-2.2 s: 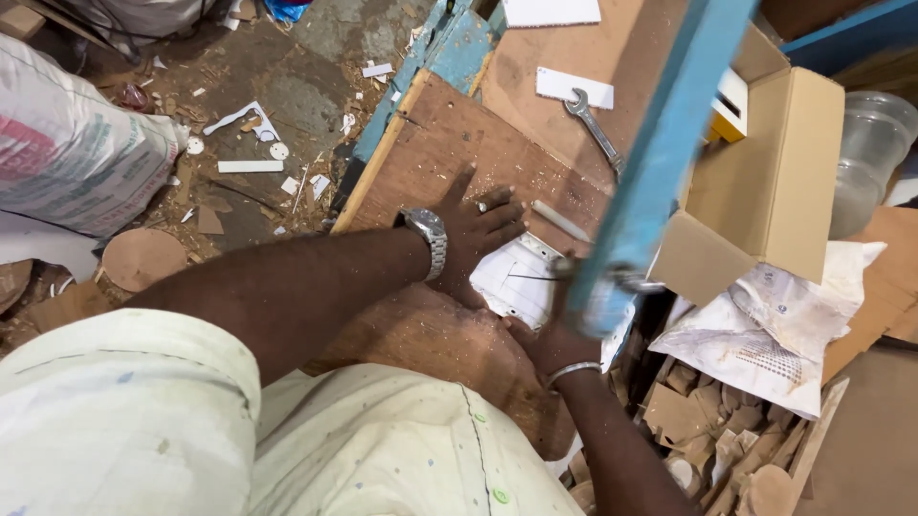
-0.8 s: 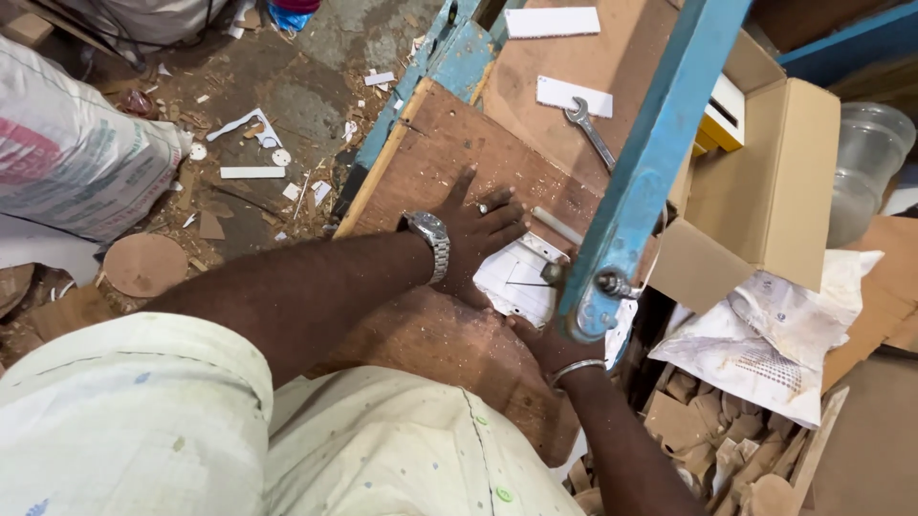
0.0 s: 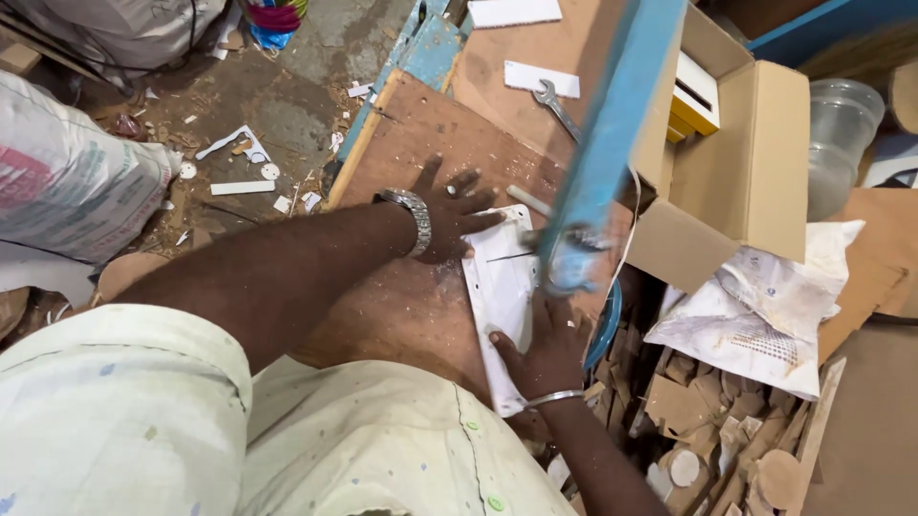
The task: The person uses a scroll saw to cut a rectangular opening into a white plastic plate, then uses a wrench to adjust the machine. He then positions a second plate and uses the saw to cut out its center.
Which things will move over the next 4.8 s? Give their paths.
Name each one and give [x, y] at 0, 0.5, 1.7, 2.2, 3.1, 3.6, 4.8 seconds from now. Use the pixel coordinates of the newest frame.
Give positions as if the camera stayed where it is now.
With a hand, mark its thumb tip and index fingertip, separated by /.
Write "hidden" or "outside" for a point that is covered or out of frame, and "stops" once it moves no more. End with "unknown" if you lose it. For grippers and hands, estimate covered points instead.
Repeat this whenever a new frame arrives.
white rectangular plastic plate: [509, 305] [495, 312] [493, 297] [493, 294] [497, 293] [498, 290] [498, 283]
left hand: [470, 258]/[501, 217] [471, 267]/[496, 213] [456, 303]/[498, 210] [459, 299]/[502, 206] [461, 295]/[506, 203] [462, 293]/[506, 201] [462, 285]/[509, 196]
right hand: [490, 337]/[541, 285] [496, 336]/[526, 308] [512, 280]/[527, 252] [514, 278]/[532, 250] [515, 270]/[538, 244] [516, 271]/[538, 243] [520, 266]/[542, 233]

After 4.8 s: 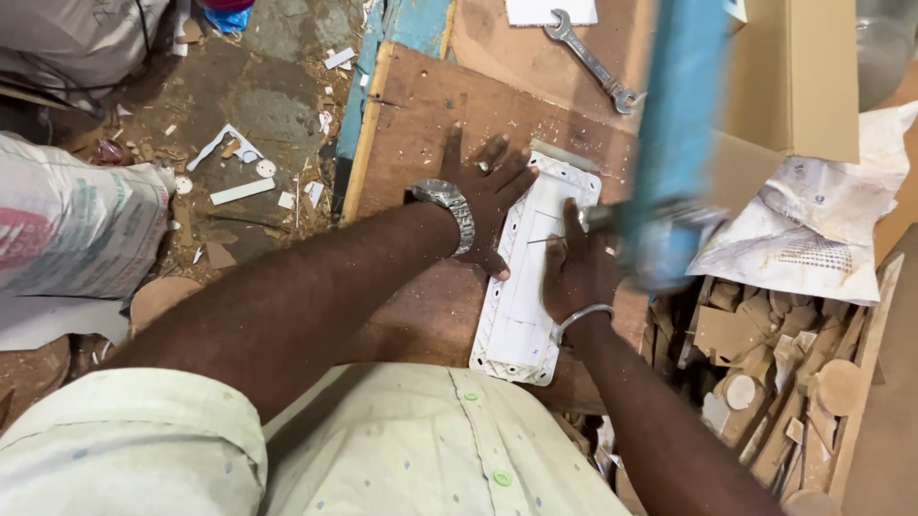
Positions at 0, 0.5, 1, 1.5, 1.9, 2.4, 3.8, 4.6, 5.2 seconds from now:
white rectangular plastic plate: [534, 268] [527, 273] [528, 273] [522, 272] [521, 270] [524, 269] [534, 257] [531, 251] [531, 248]
small off-white wax stick: [565, 155] [550, 152] [551, 203] [552, 261] [549, 255] [549, 251] [559, 224] [553, 211] [552, 207]
right hand: [554, 243]/[572, 202] [566, 236]/[581, 201] [568, 255]/[577, 227] [556, 273]/[560, 255] [546, 268]/[550, 245] [548, 261]/[547, 238] [554, 239]/[561, 218] [555, 227]/[562, 203] [554, 220]/[559, 195]

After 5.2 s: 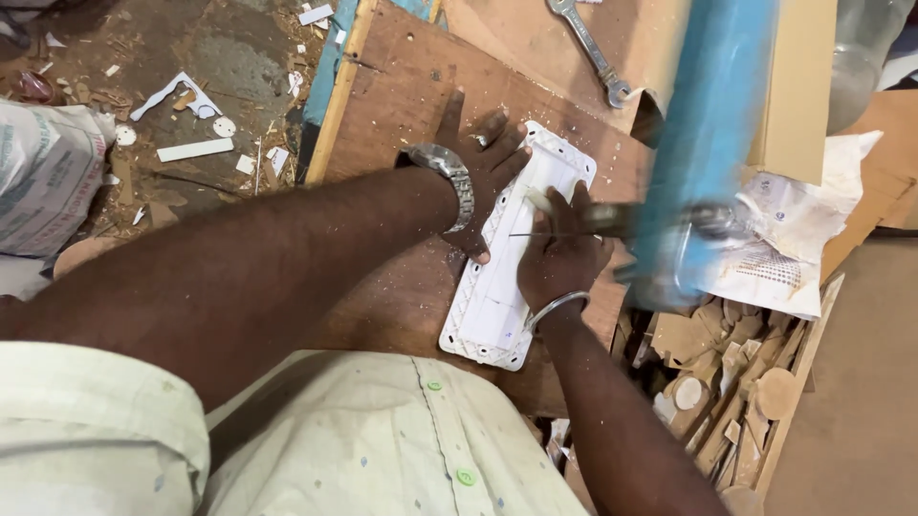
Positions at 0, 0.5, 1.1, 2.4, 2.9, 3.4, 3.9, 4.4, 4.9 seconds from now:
white rectangular plastic plate: [514, 245] [517, 237] [526, 226] [531, 212] [530, 208] [530, 199] [530, 197] [528, 193] [531, 188]
small off-white wax stick: [542, 204] [546, 193] [552, 183] [556, 166] [553, 162] [552, 153] [552, 149] [549, 145] [547, 140]
left hand: [479, 265]/[527, 150] [481, 257]/[531, 141] [489, 247]/[539, 130] [493, 230]/[544, 110] [493, 224]/[543, 105] [494, 216]/[541, 101] [494, 210]/[543, 92] [488, 202]/[543, 96] [473, 231]/[488, 177]
right hand: [540, 217]/[548, 191] [543, 208]/[554, 181] [551, 196]/[561, 172] [556, 177]/[564, 158] [556, 174]/[563, 155] [557, 168]/[567, 148] [557, 164]/[574, 141] [555, 160]/[571, 138] [558, 155]/[575, 135]

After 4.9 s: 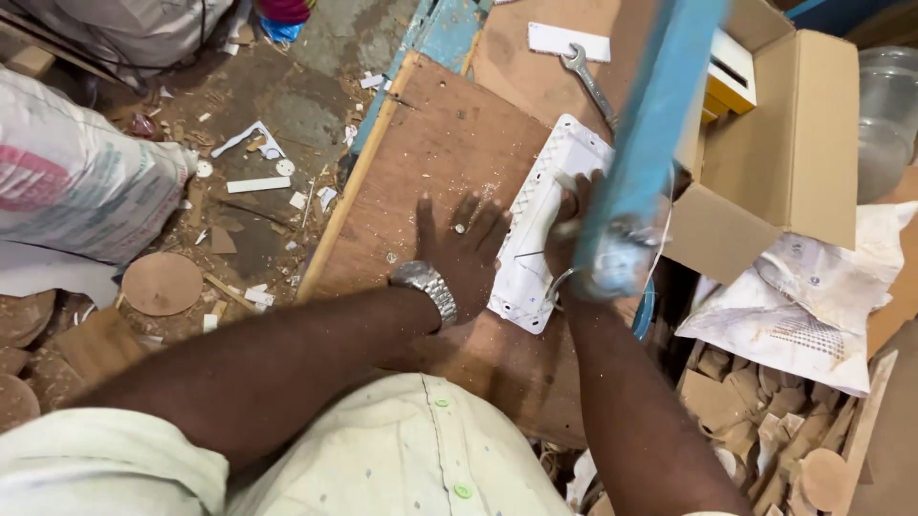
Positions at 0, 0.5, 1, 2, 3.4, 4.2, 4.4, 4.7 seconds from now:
white rectangular plastic plate: [549, 225] [554, 256] [538, 307] [528, 308] [533, 296] [537, 290] stops
small off-white wax stick: [567, 183] [568, 256] [569, 334] [516, 286] [517, 279] stops
left hand: [494, 260]/[511, 212] [483, 248]/[507, 215] [496, 238]/[509, 204] [505, 234]/[523, 206] [508, 228]/[526, 197] [514, 222]/[529, 190] stops
right hand: [576, 197]/[592, 180] [581, 274]/[594, 254] [570, 346]/[580, 331] [516, 302]/[524, 276] [520, 293]/[523, 270] [516, 290]/[518, 263] [516, 298]/[521, 273] [515, 294]/[517, 273]

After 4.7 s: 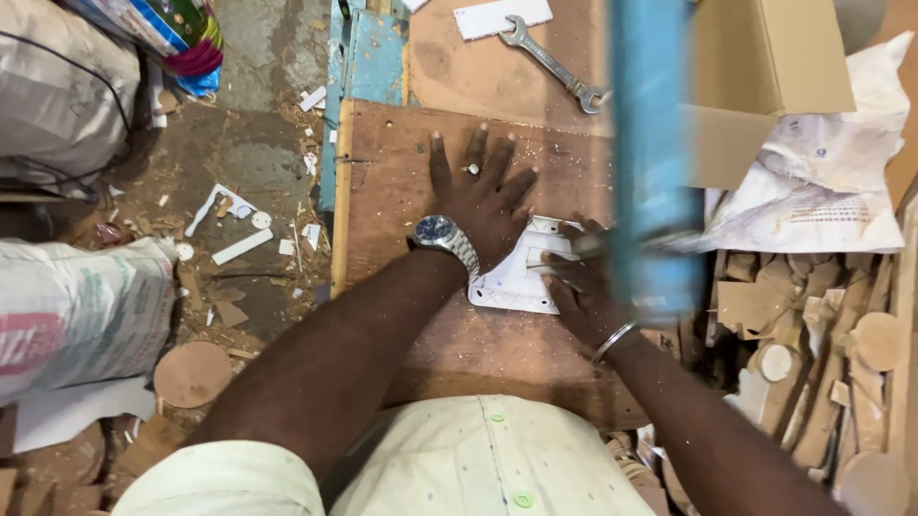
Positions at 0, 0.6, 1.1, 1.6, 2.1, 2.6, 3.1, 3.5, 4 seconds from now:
white rectangular plastic plate: [571, 269] [563, 271] [565, 270] [555, 269] [561, 306] [523, 315] [517, 317] [521, 310] [522, 310]
small off-white wax stick: [545, 261] [544, 259] [549, 251] [545, 247] [557, 283] [552, 310] [537, 262] [537, 250] [540, 248]
left hand: [526, 208]/[529, 168] [521, 205]/[520, 163] [522, 201]/[521, 159] [503, 230]/[496, 182] [509, 210]/[509, 167] [506, 247]/[503, 196] [499, 254]/[505, 210] [501, 254]/[503, 206] unknown
right hand: [549, 279]/[544, 259] [540, 282]/[549, 249] [549, 269]/[545, 245] [547, 266]/[546, 240] [559, 300]/[575, 259] [549, 320]/[560, 304] [537, 272]/[541, 254] [537, 266]/[536, 246] [539, 264]/[543, 239]

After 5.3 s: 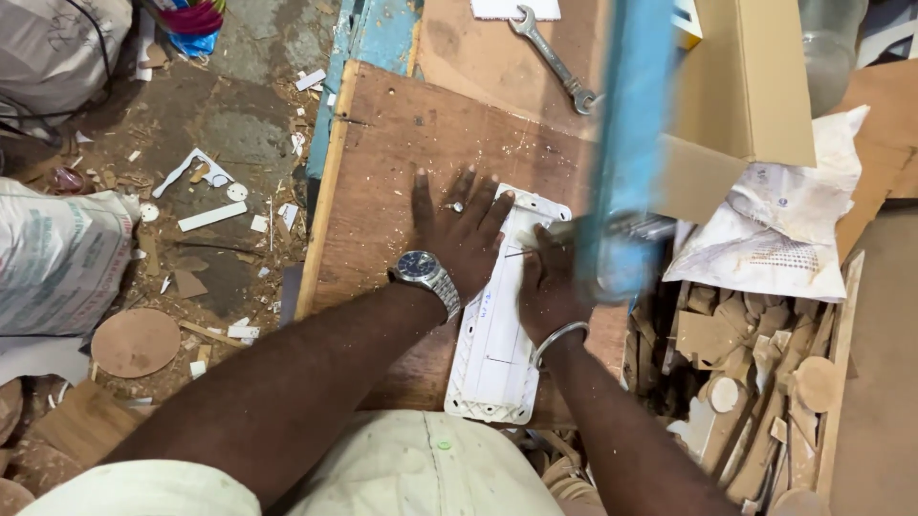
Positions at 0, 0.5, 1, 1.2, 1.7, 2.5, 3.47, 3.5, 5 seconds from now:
white rectangular plastic plate: [505, 302] [501, 301] [504, 302] [503, 300] [502, 300] [504, 293] [504, 286] [503, 288] [504, 277]
small off-white wax stick: [532, 239] [528, 237] [529, 232] [528, 230] [526, 230] [529, 224] [529, 217] [529, 219] [518, 261]
left hand: [495, 235]/[504, 190] [494, 230]/[505, 187] [497, 224]/[505, 185] [498, 223]/[505, 183] [497, 218]/[507, 179] [501, 212]/[508, 173] [498, 210]/[507, 170] [497, 216]/[505, 174] [490, 235]/[499, 185]
right hand: [530, 259]/[534, 230] [523, 254]/[533, 228] [526, 247]/[535, 225] [525, 247]/[534, 224] [526, 244]/[534, 222] [532, 237]/[551, 214] [532, 229]/[549, 209] [533, 228]/[552, 208] [518, 278]/[522, 253]

